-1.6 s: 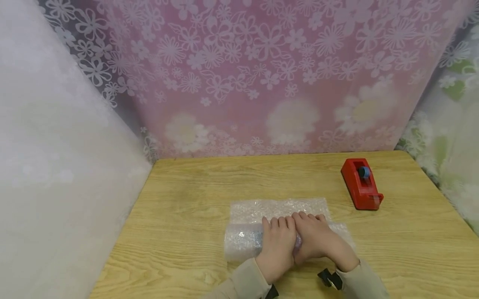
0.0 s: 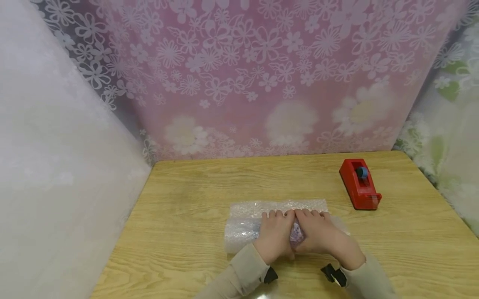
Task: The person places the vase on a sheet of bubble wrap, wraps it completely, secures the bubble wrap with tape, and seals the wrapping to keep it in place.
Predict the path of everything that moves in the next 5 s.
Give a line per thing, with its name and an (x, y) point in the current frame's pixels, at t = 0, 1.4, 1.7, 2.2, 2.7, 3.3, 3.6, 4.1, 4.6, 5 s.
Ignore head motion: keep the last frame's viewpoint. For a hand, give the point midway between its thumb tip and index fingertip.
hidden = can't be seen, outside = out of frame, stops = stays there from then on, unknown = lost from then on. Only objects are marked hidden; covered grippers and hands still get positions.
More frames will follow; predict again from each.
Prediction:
vase rolled in bubble wrap: (287, 233) (284, 232) (284, 229) (281, 225) (281, 223) (281, 229) stops
left hand: (297, 238) (297, 234) (298, 229) (297, 228) (298, 225) (297, 233) stops
right hand: (295, 234) (294, 236) (295, 234) (294, 226) (295, 223) (298, 232) stops

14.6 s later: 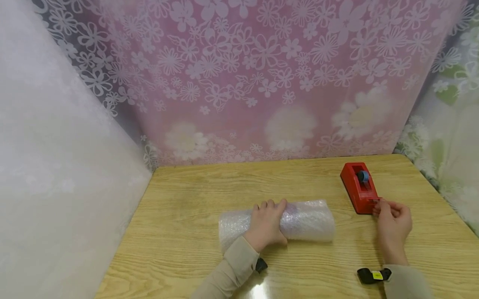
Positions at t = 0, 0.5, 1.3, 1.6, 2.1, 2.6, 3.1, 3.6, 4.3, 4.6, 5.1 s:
strip of clear tape: hidden hidden hidden hidden hidden hidden hidden hidden (373, 204) (374, 212) (360, 203)
right hand: (387, 200) (378, 199) (378, 206) (378, 206) (378, 205) (378, 207) (380, 208) (378, 209) (378, 210) (376, 214) (366, 202)

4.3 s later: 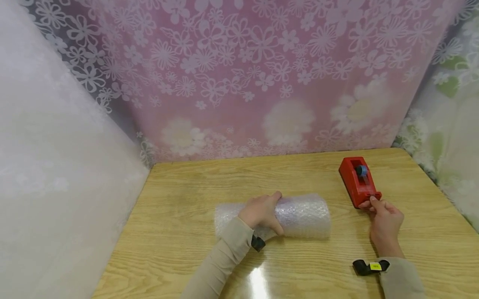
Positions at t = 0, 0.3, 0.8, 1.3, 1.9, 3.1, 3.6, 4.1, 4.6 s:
strip of clear tape: (370, 196) (372, 203) (358, 195) (311, 201) (285, 211) (288, 204) (285, 206) (287, 209) (282, 212)
right hand: (376, 201) (373, 205) (364, 194) (315, 200) (290, 216) (290, 204) (293, 210) (294, 213) (289, 218)

